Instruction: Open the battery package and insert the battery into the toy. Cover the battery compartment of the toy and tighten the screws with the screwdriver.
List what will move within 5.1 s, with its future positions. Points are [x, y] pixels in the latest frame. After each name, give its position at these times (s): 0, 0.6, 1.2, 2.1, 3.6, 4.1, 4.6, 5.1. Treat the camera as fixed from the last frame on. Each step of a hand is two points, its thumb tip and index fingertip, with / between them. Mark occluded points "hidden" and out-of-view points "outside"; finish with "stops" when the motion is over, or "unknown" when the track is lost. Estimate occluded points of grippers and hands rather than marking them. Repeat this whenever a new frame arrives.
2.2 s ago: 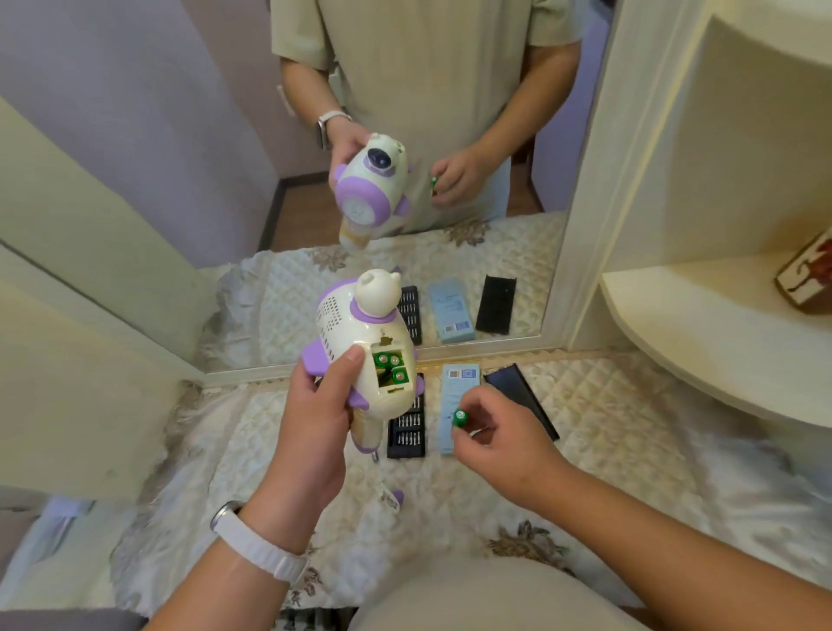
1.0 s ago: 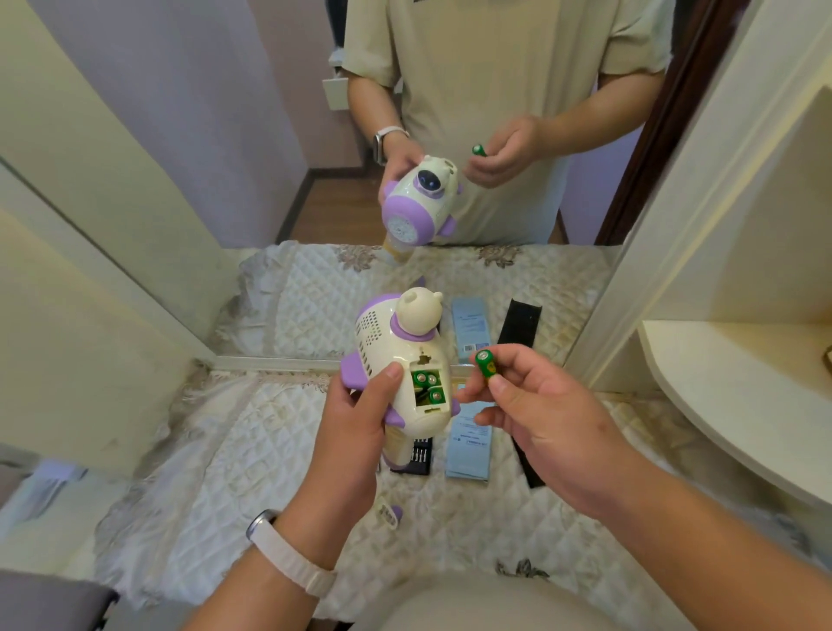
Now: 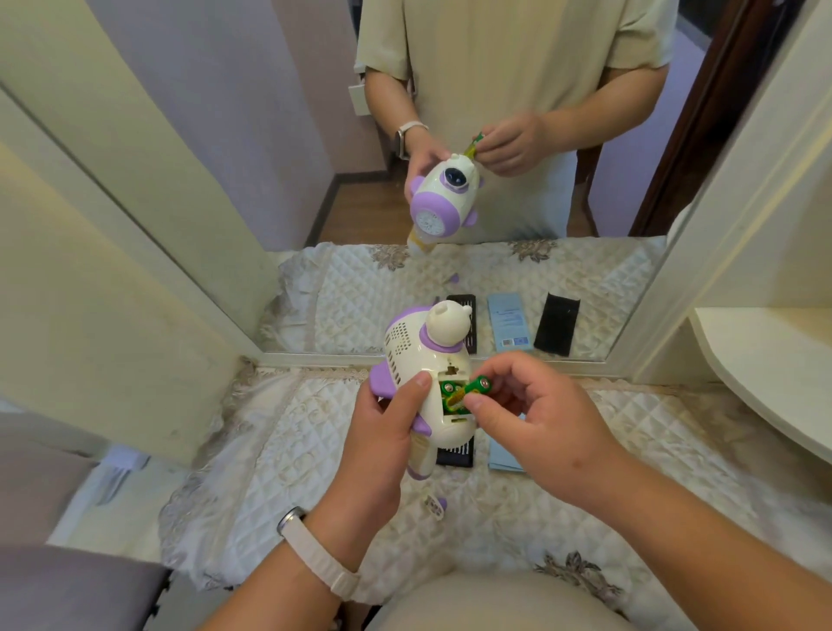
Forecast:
white and purple bubble toy: [428, 375] [421, 370] [356, 422] [321, 409] [280, 366] [272, 367] [261, 361] [246, 354]
green battery: [467, 392] [444, 399] hidden hidden hidden hidden hidden hidden
white battery cover with purple fin: [434, 506] [434, 506] [434, 506] [415, 478] [272, 368] [254, 377] [259, 379] [254, 385]
left hand: [426, 379]/[420, 372] [424, 380]/[414, 369] [364, 422]/[349, 423] [314, 408]/[320, 405] [262, 363]/[287, 377] [256, 366]/[278, 375] [250, 359]/[271, 359] [231, 365]/[261, 344]
right hand: [463, 400]/[468, 391] [444, 410]/[444, 386] [451, 480]/[454, 475] [407, 484]/[411, 483] [282, 359]/[272, 352] [268, 369]/[252, 360] [266, 370]/[267, 359] [256, 370]/[285, 339]

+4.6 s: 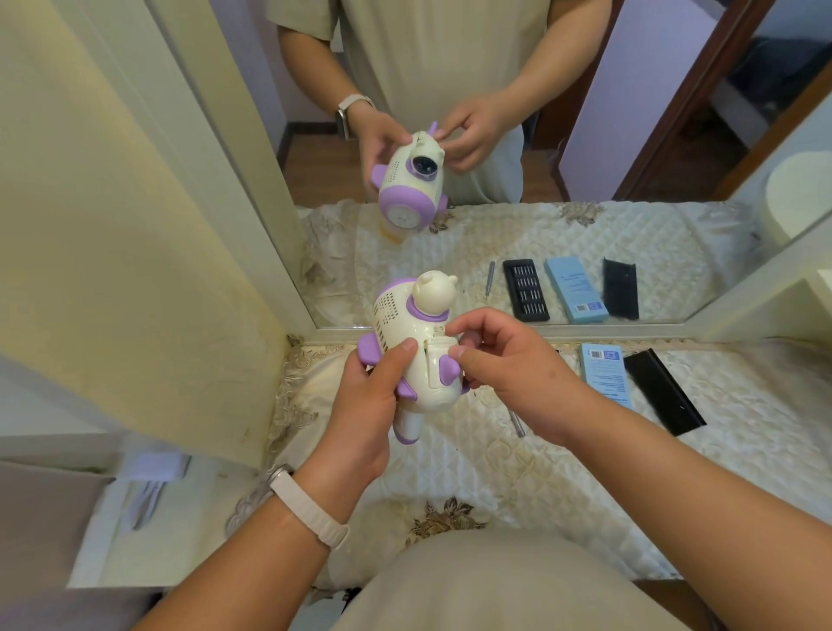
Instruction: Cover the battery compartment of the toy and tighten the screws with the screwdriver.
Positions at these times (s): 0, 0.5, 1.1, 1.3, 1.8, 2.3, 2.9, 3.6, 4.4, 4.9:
white and purple bubble toy: [413, 341] [426, 334] [425, 336] [428, 328] [445, 337] [467, 326] [479, 335] [487, 336] [480, 357] [452, 394]
white battery cover with purple fin: [443, 363] [451, 371] [451, 378] [451, 369] [467, 375] [486, 366] [499, 383] [503, 388] [497, 404] [478, 437]
left hand: [415, 339]/[411, 337] [438, 348]/[429, 320] [438, 355]/[431, 326] [442, 348]/[440, 322] [462, 355]/[446, 331] [482, 348]/[452, 320] [495, 367]/[461, 326] [503, 360]/[466, 320] [496, 377]/[465, 350] [479, 417]/[432, 392]
right hand: [449, 352]/[443, 338] [454, 352]/[458, 313] [453, 360]/[456, 312] [455, 348]/[459, 307] [472, 353]/[476, 316] [496, 348]/[498, 317] [509, 365]/[512, 327] [522, 372]/[523, 327] [506, 387]/[514, 351] [553, 450]/[548, 429]

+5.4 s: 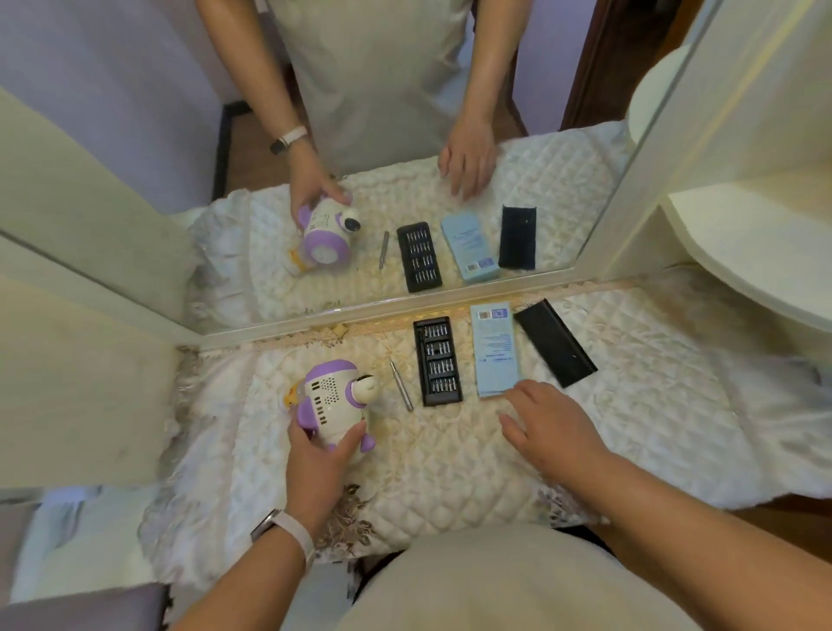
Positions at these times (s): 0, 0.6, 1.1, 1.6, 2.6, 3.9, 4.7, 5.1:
white and purple bubble toy: [334, 403] [343, 418] stops
silver screwdriver: [402, 385] [402, 385] [401, 382] [403, 370] [444, 372] [463, 346] [262, 372] [242, 355]
tiny metal screw: hidden hidden hidden hidden hidden hidden [273, 342] [251, 326]
left hand: [358, 425]/[317, 410] [404, 471]/[401, 469] [418, 388]/[402, 401] [412, 376]/[413, 387] [452, 385]/[460, 392] [453, 368]/[457, 371] [208, 415]/[236, 398] [187, 389]/[216, 376]
right hand: [503, 416]/[507, 401] [586, 364]/[582, 354] [581, 359]/[583, 362] [578, 352]/[574, 347] [579, 351]/[571, 352] [529, 325]/[523, 317] [286, 356]/[278, 329] [259, 339]/[249, 312]

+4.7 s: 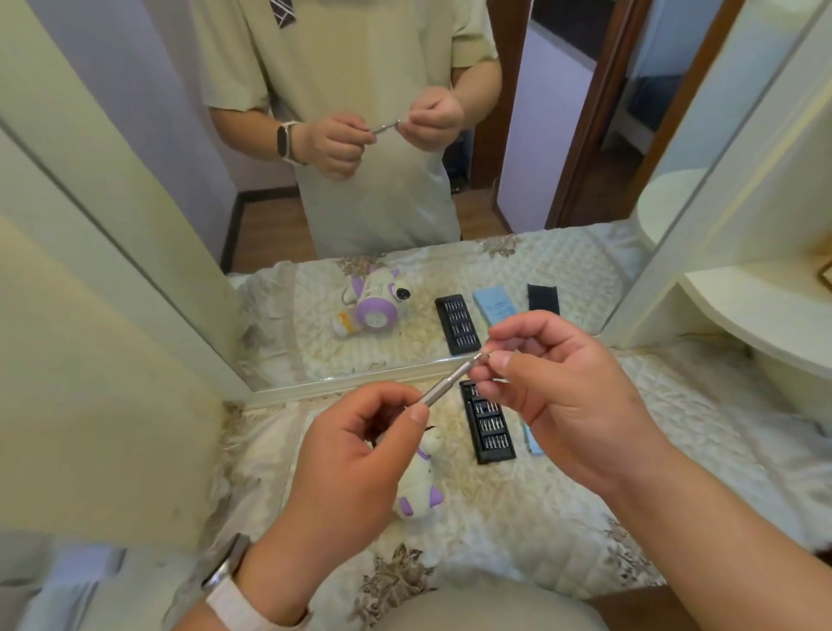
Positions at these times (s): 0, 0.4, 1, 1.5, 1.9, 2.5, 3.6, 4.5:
white and purple bubble toy: [416, 479] [416, 479] [416, 479] [416, 479] [416, 479] [403, 463] [404, 390] [367, 235]
white battery cover with purple fin: [434, 493] [434, 493] [434, 493] [434, 493] [434, 493] [433, 493] [431, 415] [430, 317]
silver screwdriver: [441, 388] [415, 373] [403, 386] [420, 371] [432, 353] [472, 368] [490, 370] [521, 293]
tiny metal screw: [484, 353] [463, 340] [463, 355] [460, 335] [450, 305] [465, 312] [453, 346] [423, 259]
left hand: [421, 416]/[434, 405] [398, 394]/[408, 388] [399, 398]/[407, 396] [414, 390]/[420, 389] [427, 380]/[446, 375] [413, 434]/[358, 420] [407, 379]/[378, 362] [383, 253]/[324, 173]
right hand: [491, 364]/[493, 340] [465, 352]/[466, 329] [462, 359]/[465, 341] [454, 355]/[462, 307] [428, 371]/[414, 367] [467, 370]/[462, 372] [495, 378]/[490, 380] [510, 305]/[498, 292]

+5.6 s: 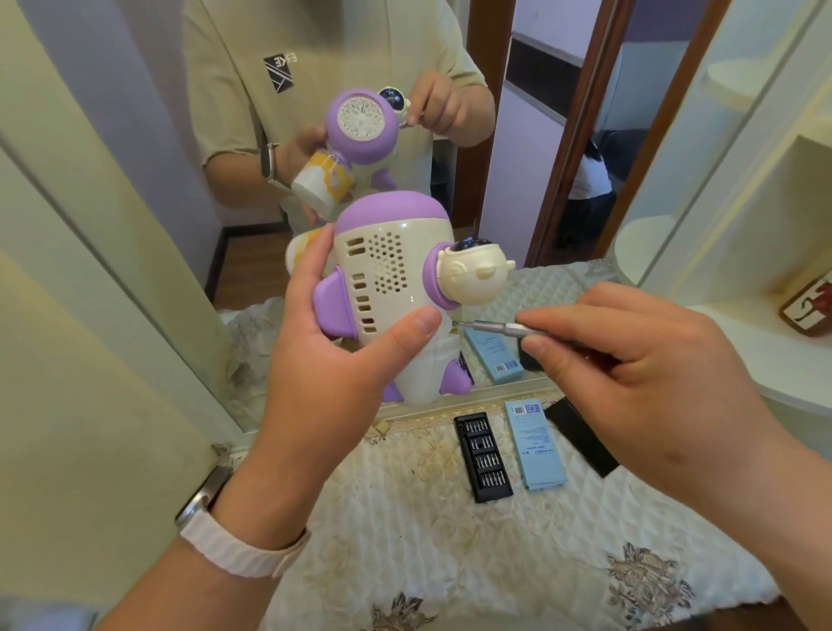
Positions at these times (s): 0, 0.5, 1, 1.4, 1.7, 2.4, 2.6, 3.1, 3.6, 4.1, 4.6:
white and purple bubble toy: [403, 294] [420, 288] [435, 288] [429, 308] [390, 339] [295, 353] [294, 338] [293, 326] [290, 330] [303, 331] [316, 334]
white battery cover with purple fin: [451, 372] [474, 363] [492, 359] [491, 384] [458, 424] [368, 446] [361, 426] [354, 404] [347, 403] [357, 402] [371, 402]
silver screwdriver: [526, 332] [557, 314] [580, 291] [587, 318] [555, 356] [465, 367] [447, 353] [432, 327] [421, 329] [425, 329] [436, 329]
tiny metal screw: [456, 324] [476, 314] hidden hidden hidden hidden hidden hidden hidden hidden hidden
left hand: [432, 315]/[348, 221] [451, 308]/[360, 210] [460, 296]/[378, 214] [458, 317]/[367, 229] [423, 348]/[331, 252] [322, 364]/[257, 261] [319, 348]/[262, 254] [315, 333]/[264, 253] [312, 338]/[267, 259] [328, 337]/[276, 261] [335, 337]/[289, 270]
right hand: [534, 338]/[511, 321] [556, 325]/[550, 325] [575, 296]/[576, 295] [576, 328]/[560, 306] [565, 374]/[552, 347] [446, 368]/[487, 362] [423, 375]/[468, 354] [418, 327]/[444, 324] [420, 340]/[433, 319] [412, 339]/[432, 320] [431, 344]/[441, 321]

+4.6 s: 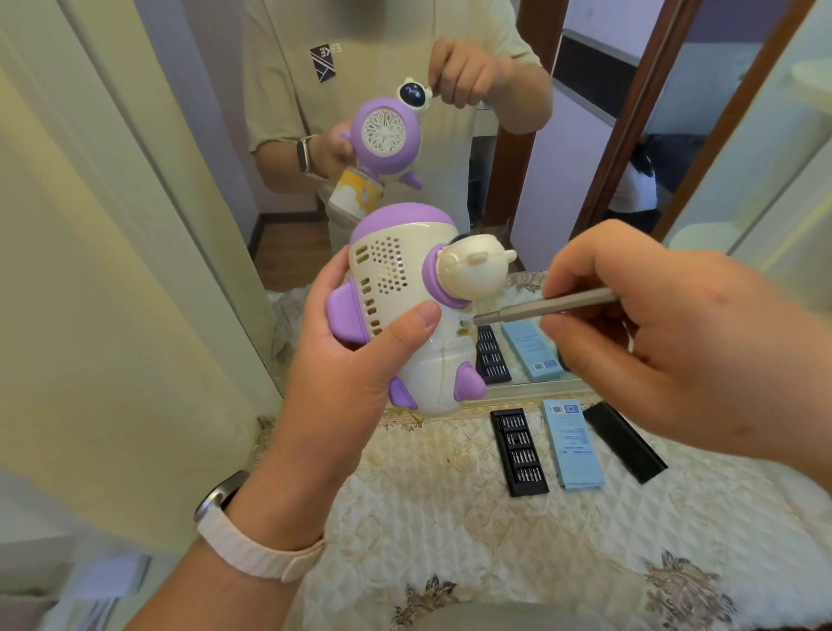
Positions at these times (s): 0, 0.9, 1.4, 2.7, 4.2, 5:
white and purple bubble toy: [412, 307] [415, 307] [417, 299] [410, 292] [415, 318] [423, 331]
white battery cover with purple fin: [464, 376] [471, 382] [473, 375] [469, 362] [461, 379] [470, 392]
silver screwdriver: [549, 306] [563, 311] [561, 301] [552, 296] [524, 317] [539, 336]
left hand: [430, 311]/[378, 246] [435, 315]/[371, 244] [439, 307]/[371, 235] [432, 299]/[367, 233] [431, 321]/[381, 266] [443, 332]/[398, 278]
right hand: [544, 320]/[552, 298] [549, 314]/[565, 306] [555, 296]/[578, 288] [555, 298]/[565, 293] [522, 319]/[534, 312] [536, 331]/[564, 345]

